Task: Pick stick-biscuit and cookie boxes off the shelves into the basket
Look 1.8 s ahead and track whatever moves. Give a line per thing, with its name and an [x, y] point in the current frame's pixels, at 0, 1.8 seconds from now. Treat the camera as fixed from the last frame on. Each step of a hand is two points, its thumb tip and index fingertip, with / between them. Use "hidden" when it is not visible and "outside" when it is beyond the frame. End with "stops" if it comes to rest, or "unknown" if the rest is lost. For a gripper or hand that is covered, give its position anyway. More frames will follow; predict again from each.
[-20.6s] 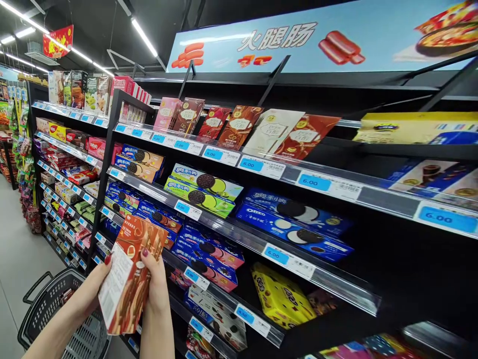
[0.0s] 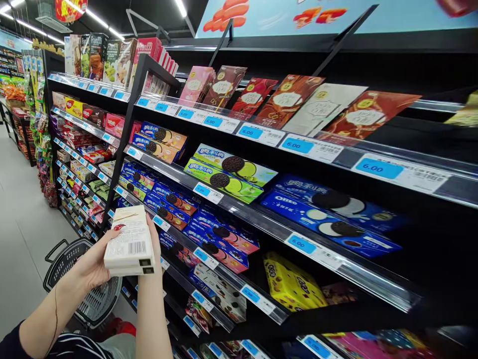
stack of white biscuit-stick boxes: [130, 240] [152, 264]
left hand: [120, 233]/[132, 230] [133, 278]/[142, 242]
right hand: [142, 211]/[125, 211] [154, 257]/[160, 221]

